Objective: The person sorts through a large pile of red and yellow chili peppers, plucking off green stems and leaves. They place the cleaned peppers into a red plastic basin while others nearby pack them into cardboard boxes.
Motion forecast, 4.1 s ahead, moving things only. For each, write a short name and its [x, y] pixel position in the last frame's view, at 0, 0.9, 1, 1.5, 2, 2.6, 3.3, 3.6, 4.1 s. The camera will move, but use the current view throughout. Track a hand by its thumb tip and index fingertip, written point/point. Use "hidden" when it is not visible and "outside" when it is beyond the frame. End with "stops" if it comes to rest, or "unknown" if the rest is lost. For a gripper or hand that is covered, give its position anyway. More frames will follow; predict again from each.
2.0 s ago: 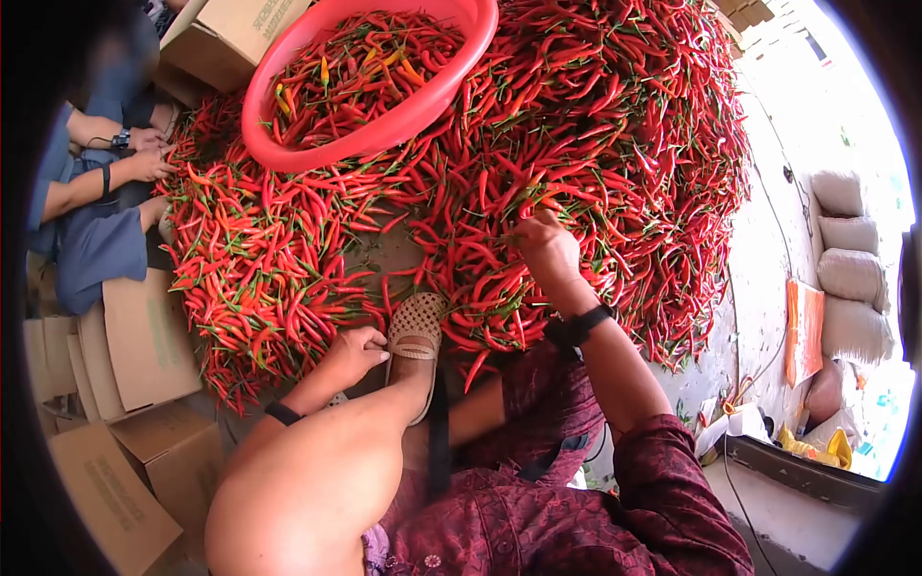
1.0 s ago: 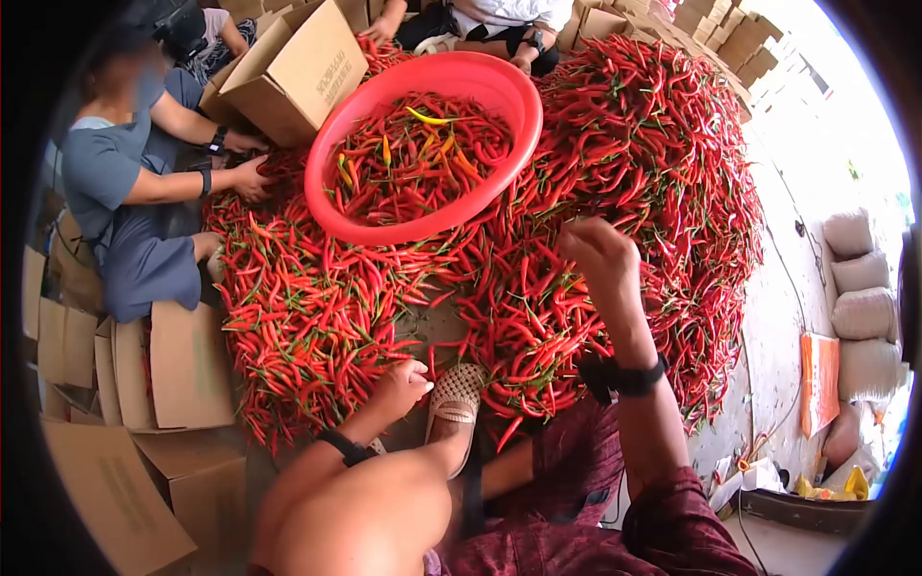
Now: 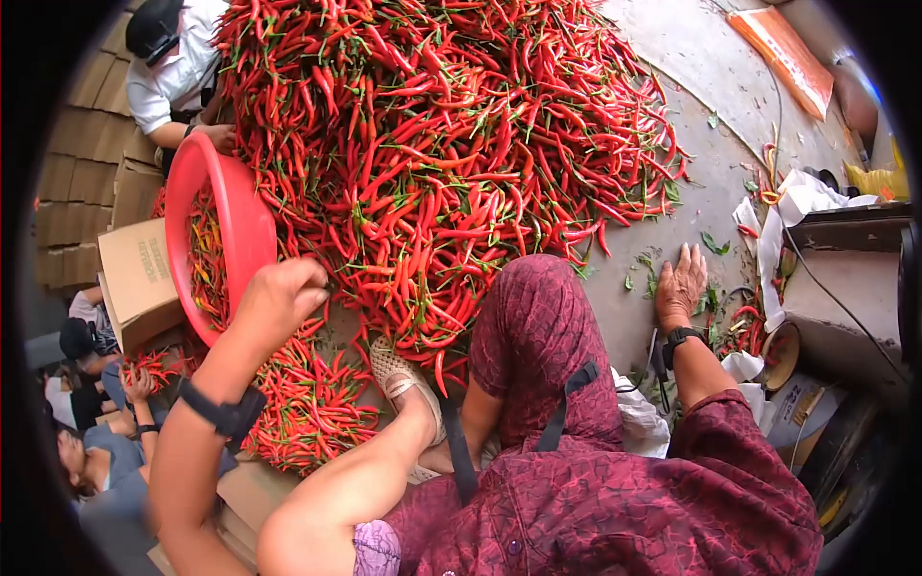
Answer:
small yellow-orange chili pepper: hidden hidden hidden hidden [306, 192] [180, 230] hidden hidden hidden
left hand: [322, 293]/[319, 282] [500, 190]/[503, 184] [506, 186]/[508, 183] [480, 200]/[482, 198] [307, 185]/[308, 185] [189, 237]/[190, 244] [414, 171]/[414, 150] [421, 196]/[426, 190] [383, 325]/[377, 286]

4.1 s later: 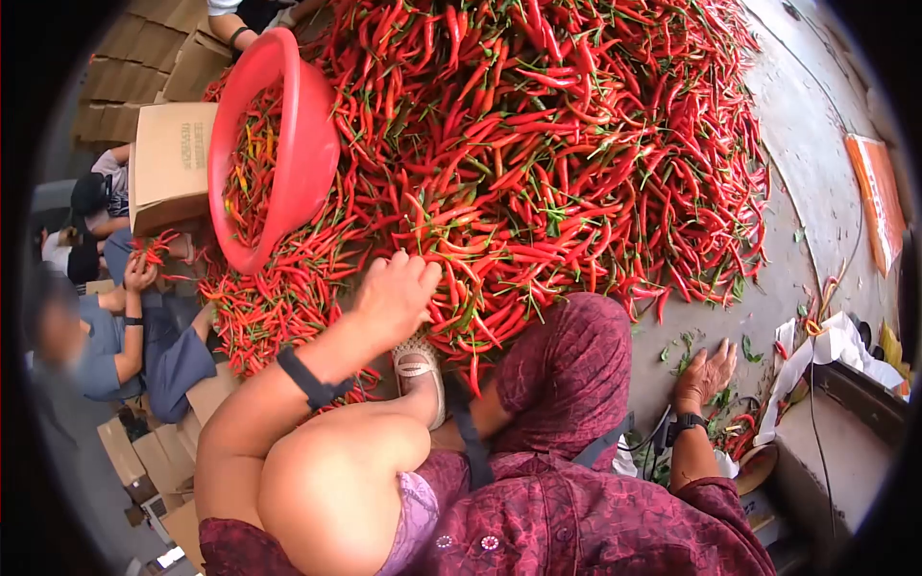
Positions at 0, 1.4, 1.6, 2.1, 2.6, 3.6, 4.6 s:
left hand: [429, 314]/[438, 274] [433, 224]/[426, 171] [382, 275]/[389, 239] [360, 315]/[345, 277] [367, 335]/[369, 315] [260, 244]/[263, 245] [213, 226]/[215, 220]
right hand: [704, 352]/[728, 340] [705, 352]/[728, 341] [704, 350]/[727, 338] [647, 325]/[655, 311] [428, 227]/[437, 210] [323, 270]/[330, 281] [405, 292]/[403, 294]

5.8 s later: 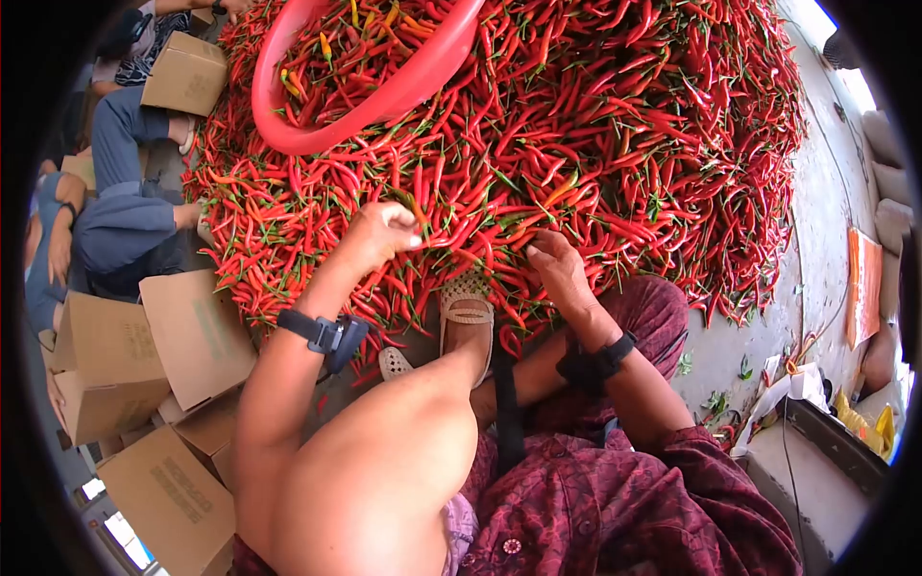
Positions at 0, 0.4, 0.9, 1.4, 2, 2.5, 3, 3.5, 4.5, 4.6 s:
handful of red chili peppers: hidden hidden hidden [492, 241] [485, 244] [339, 248] [321, 261] hidden hidden hidden
orange-red chili pepper: hidden hidden hidden hidden hidden hidden [443, 284] [362, 260] hidden hidden
left hand: [414, 233]/[413, 224] [442, 222]/[442, 191] [382, 201]/[383, 200] [485, 201]/[463, 176] [478, 245]/[456, 195] [321, 251]/[320, 217] [413, 282]/[417, 252] [331, 265]/[336, 253] [326, 232]/[312, 202] [350, 239]/[340, 209]
right hand: [532, 243]/[533, 234] [516, 221]/[519, 207] [539, 234]/[544, 240] [531, 244]/[558, 223] [499, 236]/[532, 212] [397, 276]/[390, 207] [504, 349]/[500, 335] [565, 219]/[550, 176] [626, 218]/[665, 195] [626, 220]/[661, 197]

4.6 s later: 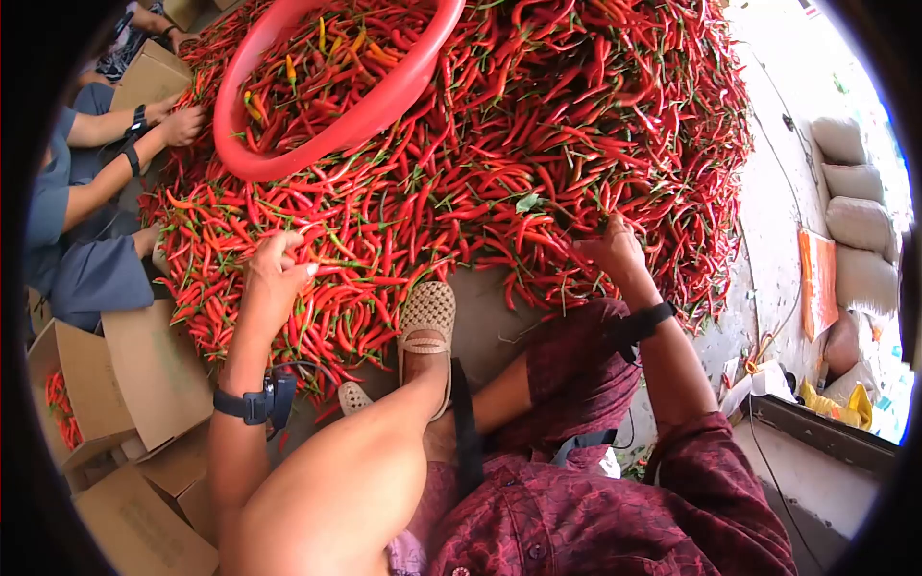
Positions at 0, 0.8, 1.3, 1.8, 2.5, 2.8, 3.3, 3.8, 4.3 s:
green leaf: [527, 203] [554, 103] outside [659, 374] stops
small green leaf: hidden hidden hidden [596, 224] [616, 221] [688, 266] hidden hidden hidden
bunch of red chili peppers: hidden hidden hidden hidden hidden [622, 275] [636, 294] [571, 239] [491, 231]
left hand: [309, 269]/[299, 238] [327, 296]/[322, 275] [325, 298]/[322, 278] [374, 298]/[373, 275] [393, 318]/[391, 301] [394, 331]/[394, 314] [389, 330]/[390, 315] [353, 349]/[352, 338] [363, 337]/[362, 326]
right hand: [579, 244]/[613, 219] [573, 102]/[568, 105] [732, 12]/outside [673, 354]/[676, 353] [635, 219]/[632, 216] [688, 286]/[685, 288] [667, 308]/[652, 309] [616, 231]/[606, 234] [544, 226]/[550, 214]

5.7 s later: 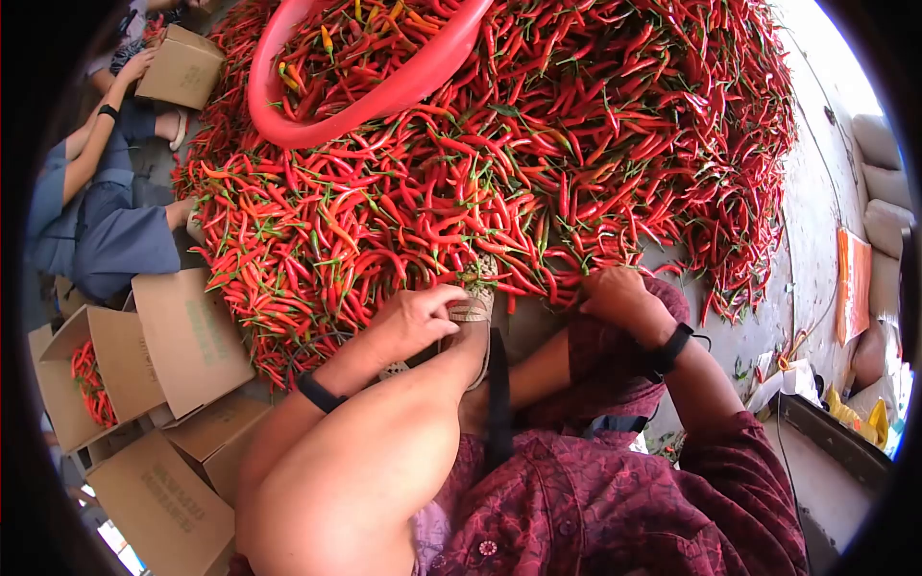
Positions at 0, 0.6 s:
left hand: [449, 326]/[457, 300] [434, 285]/[433, 282]
right hand: [584, 306]/[596, 286] [653, 217]/[648, 233]

